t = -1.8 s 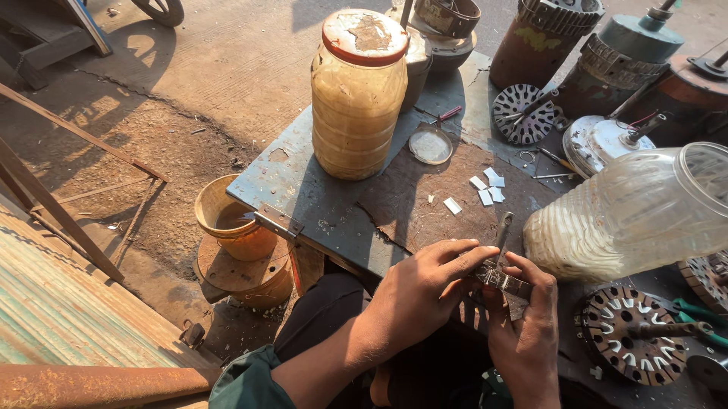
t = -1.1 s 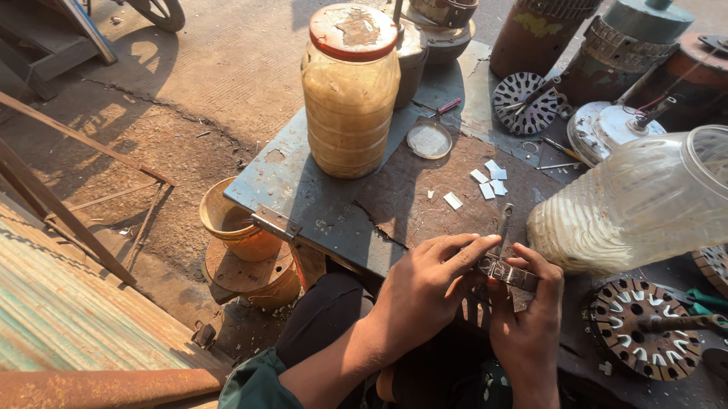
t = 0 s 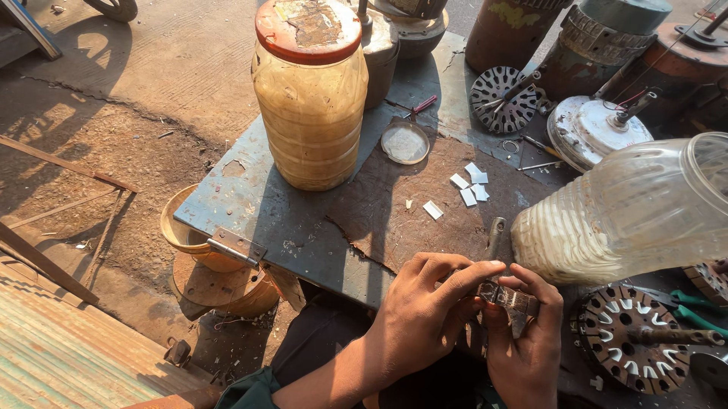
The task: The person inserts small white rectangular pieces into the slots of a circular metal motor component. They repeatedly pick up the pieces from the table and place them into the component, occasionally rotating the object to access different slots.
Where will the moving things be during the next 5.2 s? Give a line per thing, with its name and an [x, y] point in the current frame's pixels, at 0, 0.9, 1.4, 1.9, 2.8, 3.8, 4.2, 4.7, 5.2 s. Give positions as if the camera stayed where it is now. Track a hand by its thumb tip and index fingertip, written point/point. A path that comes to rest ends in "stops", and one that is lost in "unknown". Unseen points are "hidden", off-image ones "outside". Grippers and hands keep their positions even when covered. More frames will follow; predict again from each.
slotted metal stator with shaft: [506, 299] [505, 303] [504, 305] [503, 305] [499, 301] [490, 300] [488, 299] [498, 310] [500, 313]
left hand: [477, 307]/[495, 264] [476, 309]/[495, 267] [475, 313]/[496, 271] [474, 311]/[498, 272] [465, 308]/[494, 268] [462, 301]/[472, 269] [458, 301]/[465, 271] [457, 307]/[488, 275] [475, 319]/[481, 283]
right hand: [490, 305]/[520, 270] [490, 305]/[515, 273] [487, 306]/[513, 276] [488, 306]/[513, 276] [482, 305]/[517, 271] [487, 310]/[528, 278] [487, 310]/[527, 280] [487, 313]/[536, 276] [498, 309]/[530, 291]

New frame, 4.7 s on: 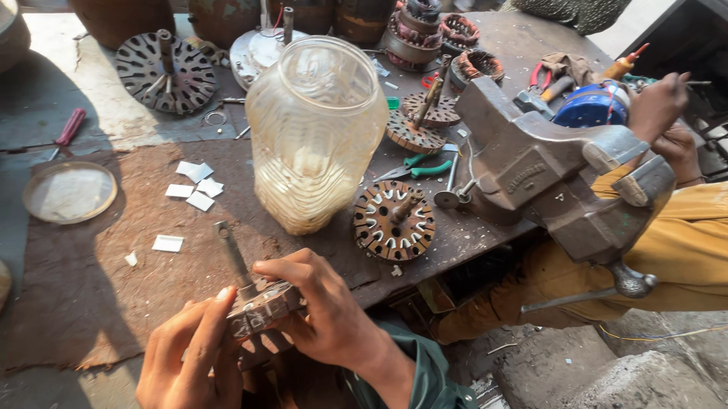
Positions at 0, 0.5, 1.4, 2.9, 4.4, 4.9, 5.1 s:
slotted metal stator with shaft: [263, 310] [266, 312] [258, 309] [149, 288] [178, 267] [165, 262] [167, 260]
bunch of white insulation pieces: [196, 181] [196, 181] [196, 181] [196, 181] [196, 181] [207, 171] [200, 168]
left hand: [237, 330]/[230, 288] [252, 333]/[214, 312] [254, 348]/[235, 330] [139, 315]/[115, 278] [143, 202]/[128, 169] [212, 199]/[210, 170] [204, 194]/[207, 165]
right hand: [255, 322]/[262, 261] [273, 301]/[278, 270] [257, 338]/[290, 293] [146, 286]/[145, 274] [154, 324]/[191, 238] [156, 316]/[190, 232] [157, 314]/[189, 231]

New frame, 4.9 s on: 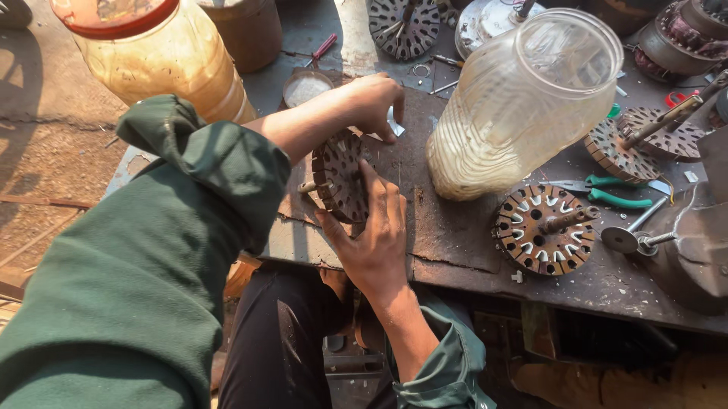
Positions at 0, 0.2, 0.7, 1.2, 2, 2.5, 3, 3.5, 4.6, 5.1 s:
slotted metal stator with shaft: [340, 176] [342, 176] [343, 181] [350, 185] [350, 191] [351, 191] [348, 187] [355, 201] [344, 187] [355, 184]
clear ribbed plastic jar: [520, 108] [520, 108] [520, 108] [520, 108] [520, 108] [520, 108] [520, 108] [520, 108] hidden [333, 21]
translucent lid with yellow label: [307, 90] [307, 90] [307, 90] [307, 90] [307, 90] [307, 90] [357, 16] [599, 60] hidden hidden
bunch of white insulation pieces: [394, 120] [389, 116] [394, 125] [407, 81] outside hidden hidden hidden hidden hidden
left hand: [387, 146]/[396, 121] [382, 140]/[395, 116] [383, 138]/[394, 116] [402, 95]/[403, 74] [618, 19]/outside unknown
right hand: [317, 213]/[367, 162] [319, 212]/[366, 159] [317, 216]/[356, 166] [320, 225]/[356, 180] [323, 232]/[363, 184] [323, 231]/[362, 182] [321, 226]/[360, 179] [325, 225]/[363, 178] [315, 232]/[357, 179] [242, 232]/[282, 164]

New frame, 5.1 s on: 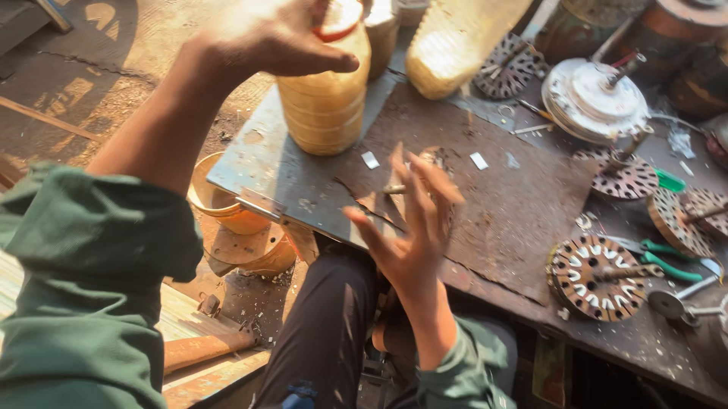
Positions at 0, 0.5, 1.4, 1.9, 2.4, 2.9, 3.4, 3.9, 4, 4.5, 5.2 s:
slotted metal stator with shaft: [435, 187] [435, 187] [435, 187] [435, 187] [435, 187] [435, 187] [435, 187] [435, 187] [435, 187] [435, 187] [449, 185]
amber plastic jar: [324, 91] [326, 72] [341, 107] stops
orange jar lid: [339, 18] [318, 90] [294, 170] stops
folded white insulation piece: hidden hidden hidden hidden hidden hidden [461, 259] [456, 261] [456, 263] [457, 270] [471, 226]
right hand: [349, 203]/[411, 153] [296, 115]/[391, 62] [398, 261]/[425, 238] [426, 262]/[442, 241] [488, 265]/[499, 244] [516, 252]/[510, 238] [472, 263]/[468, 247] [460, 262]/[461, 252] [464, 258]/[468, 251] [458, 280]/[469, 263] [466, 234]/[480, 220]

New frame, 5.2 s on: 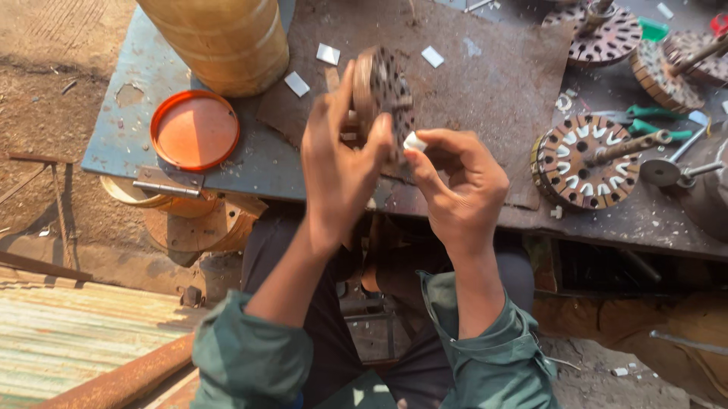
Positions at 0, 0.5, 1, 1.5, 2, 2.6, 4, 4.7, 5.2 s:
slotted metal stator with shaft: [383, 100] [374, 112] [371, 108] [376, 116] [378, 115] [382, 120] [424, 175] [419, 181] [404, 126]
folded white insulation piece: [414, 142] [359, 114] [361, 112] [363, 117] [366, 116] [375, 121] [427, 167] [423, 181] hidden
left hand: [391, 112]/[352, 46] [365, 160]/[332, 96] [362, 161]/[332, 95] [366, 167]/[335, 99] [366, 164]/[337, 97] [372, 162]/[346, 98] [408, 181]/[409, 151] [417, 199]/[414, 157] [380, 143]/[375, 94]
right hand: [411, 152]/[423, 133] [362, 121]/[364, 106] [359, 131]/[364, 99] [369, 127]/[381, 109] [373, 124]/[379, 106] [394, 110]/[407, 93] [407, 188]/[456, 158] [416, 183]/[454, 158] [413, 136]/[442, 111]

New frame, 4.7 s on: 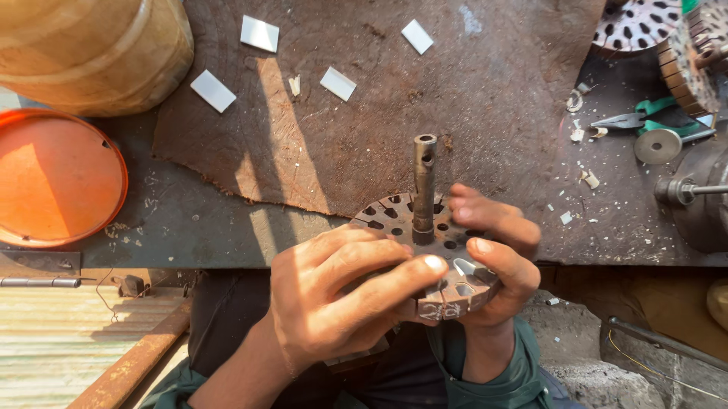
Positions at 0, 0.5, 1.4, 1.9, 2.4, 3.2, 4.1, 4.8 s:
slotted metal stator with shaft: [423, 252] [407, 194] [373, 156] [363, 156] [389, 148] [391, 156] [377, 153] [394, 173]
left hand: [428, 302]/[430, 262] [378, 233]/[374, 181] [352, 135]/[370, 103] [353, 129]/[373, 97] [313, 168]/[312, 119] outside [271, 126]/[255, 112] [50, 23]/[47, 20]
right hand: [423, 270]/[479, 244] [423, 212]/[467, 181] [389, 137]/[401, 128] [371, 195]/[379, 145] [380, 190]/[414, 108] [361, 202]/[414, 109] [396, 200]/[407, 110] [386, 204]/[400, 130]

